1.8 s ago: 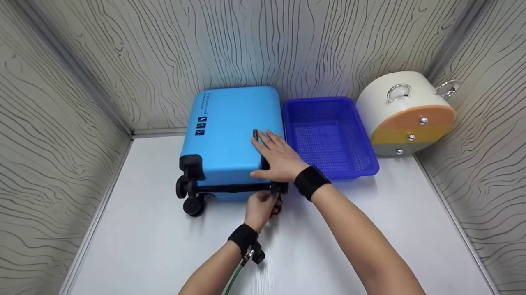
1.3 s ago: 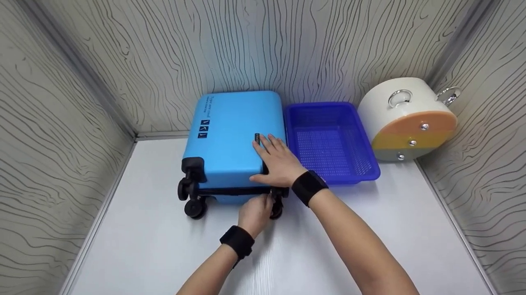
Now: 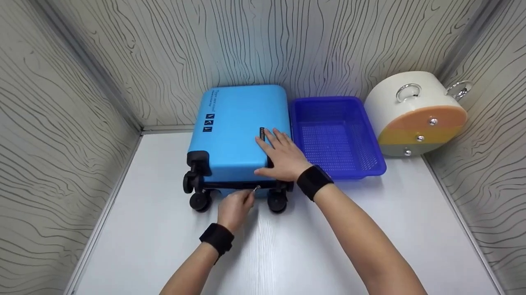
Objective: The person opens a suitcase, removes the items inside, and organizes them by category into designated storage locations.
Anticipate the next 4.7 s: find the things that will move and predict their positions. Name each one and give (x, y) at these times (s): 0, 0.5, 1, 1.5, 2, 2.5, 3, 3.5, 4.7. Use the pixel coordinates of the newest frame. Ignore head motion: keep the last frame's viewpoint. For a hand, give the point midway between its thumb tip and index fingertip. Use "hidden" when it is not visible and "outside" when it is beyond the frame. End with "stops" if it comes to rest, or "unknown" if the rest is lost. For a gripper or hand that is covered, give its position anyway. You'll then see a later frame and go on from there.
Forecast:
left hand: (260, 204) (244, 204) (225, 203) (212, 203) (194, 198) (193, 180) (192, 172) (180, 143) (257, 168)

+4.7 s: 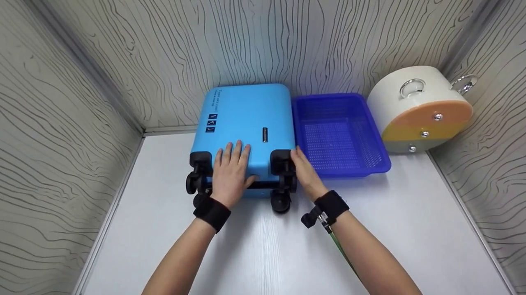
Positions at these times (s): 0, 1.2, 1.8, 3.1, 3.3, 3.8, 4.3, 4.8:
light blue hard-shell suitcase: (245, 143) (234, 136) (229, 139) (201, 143) (201, 145) (204, 150) (199, 150) (195, 150)
left hand: (260, 168) (237, 165) (196, 153) (129, 171) (131, 176) (152, 190) (144, 191) (138, 193)
right hand: (302, 155) (298, 126) (290, 191) (289, 192) (290, 192) (290, 192) (283, 192) (277, 192)

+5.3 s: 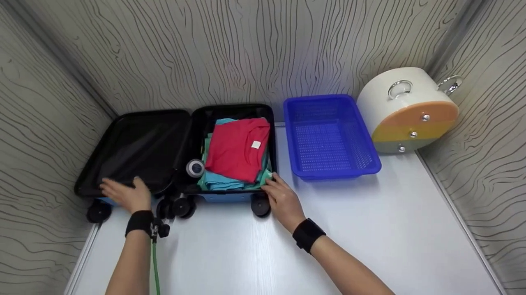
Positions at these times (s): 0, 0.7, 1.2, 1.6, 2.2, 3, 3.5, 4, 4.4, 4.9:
dark blue plastic basket: (330, 137) (330, 137) (319, 140) stops
folded red shirt: (238, 149) (238, 149) (238, 149) (238, 149) (238, 149) (231, 148) (235, 146) (261, 129) (299, 128) (308, 143)
right hand: (271, 196) (300, 184) (302, 184) (300, 186) (289, 174) (259, 162) (262, 156) (276, 144) (313, 142) (326, 153)

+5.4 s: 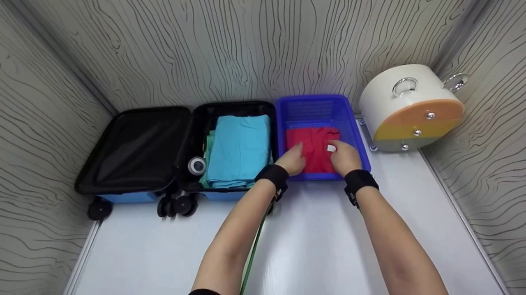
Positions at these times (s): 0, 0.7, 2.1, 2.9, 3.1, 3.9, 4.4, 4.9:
left hand: (309, 155) (264, 144) (220, 172) (221, 170) (222, 169) (225, 158) (230, 156) (230, 161)
right hand: (340, 153) (317, 144) (269, 164) (262, 160) (264, 159) (271, 159) (273, 153) (280, 158)

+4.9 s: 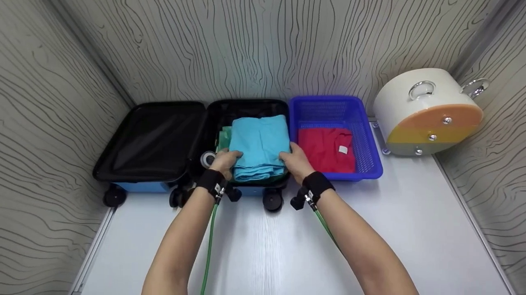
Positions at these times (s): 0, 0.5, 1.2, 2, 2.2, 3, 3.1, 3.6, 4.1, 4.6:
folded light blue garment: (260, 147) (268, 135) (319, 129) (326, 138) stops
green tie-dye garment: (225, 139) (225, 139) (225, 139) (225, 139) (225, 139) (225, 139) (225, 139) (225, 139) (251, 152) (249, 152)
left hand: (242, 157) (251, 145) (297, 139) (313, 146) (317, 146) (261, 143) (254, 144) (228, 165) (227, 176) (228, 165)
right hand: (291, 156) (302, 150) (351, 147) (360, 155) (355, 153) (336, 145) (331, 144) (292, 157) (280, 170) (283, 169)

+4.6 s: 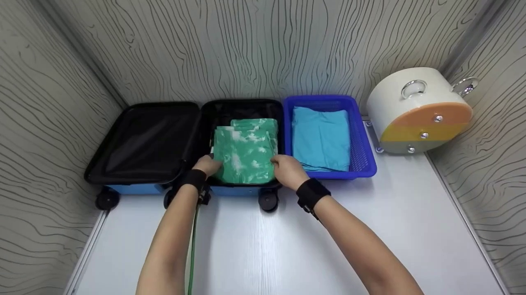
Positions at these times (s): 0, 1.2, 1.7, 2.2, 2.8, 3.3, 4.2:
green tie-dye garment: (245, 152) (241, 146) (241, 146) (243, 151) (244, 150) (248, 129) (322, 128)
left hand: (223, 166) (215, 148) (213, 151) (217, 151) (224, 145) (227, 129) (304, 133)
right hand: (278, 169) (277, 173) (276, 163) (273, 166) (269, 161) (277, 145) (351, 142)

